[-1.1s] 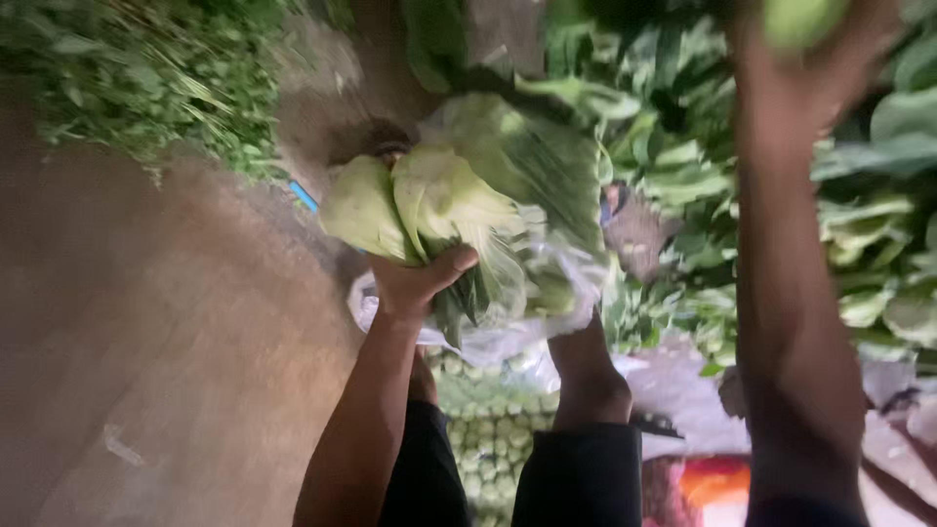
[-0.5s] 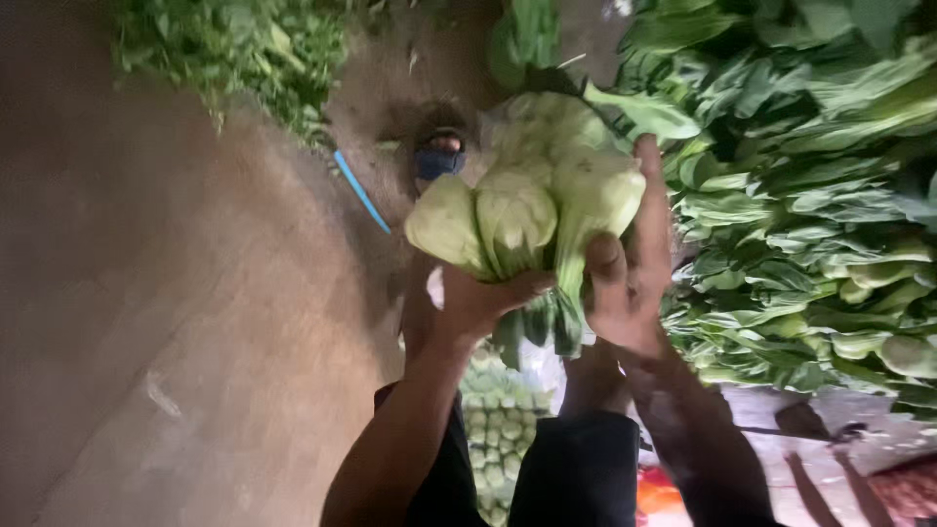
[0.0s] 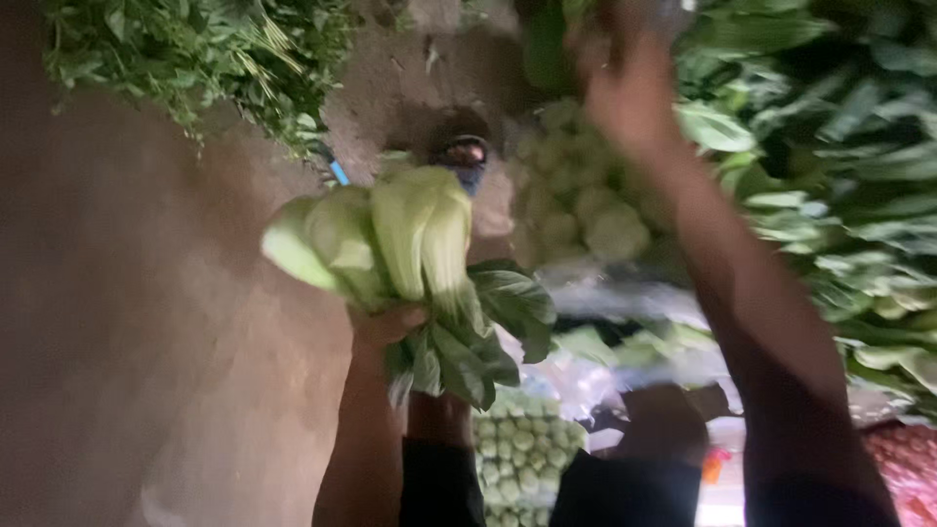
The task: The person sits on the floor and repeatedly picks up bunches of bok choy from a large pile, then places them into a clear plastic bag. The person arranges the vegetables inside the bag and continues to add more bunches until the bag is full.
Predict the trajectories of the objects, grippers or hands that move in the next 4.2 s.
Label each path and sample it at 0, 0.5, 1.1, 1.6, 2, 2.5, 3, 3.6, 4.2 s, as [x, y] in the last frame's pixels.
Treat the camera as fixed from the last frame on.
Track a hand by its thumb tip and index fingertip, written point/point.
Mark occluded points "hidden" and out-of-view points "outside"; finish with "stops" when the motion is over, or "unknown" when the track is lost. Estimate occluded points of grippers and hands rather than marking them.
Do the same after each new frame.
bunch of bok choy: [413, 266] [395, 240] [604, 476] [658, 319] [606, 316] [676, 369] [606, 306] [631, 338] [602, 334]
clear plastic bag of bok choy: [608, 242] [608, 242] [608, 242] [570, 376] [606, 379] [688, 365] [598, 299] [612, 338] [622, 361]
left hand: [437, 286]/[398, 247] [414, 283]/[385, 242] [618, 526]/[604, 461] [579, 264]/[575, 224] [607, 250]/[587, 249] [684, 334]/[661, 315] [479, 336]/[483, 301] [496, 382]/[496, 337] [601, 397]/[561, 342]
right hand: [587, 38]/[593, 6] [654, 45]/outside outside/[610, 457] [595, 364]/[668, 312] [631, 305]/[672, 264] [581, 301]/[621, 273] [522, 329]/[526, 304] [547, 348]/[566, 339] [599, 349]/[611, 345]

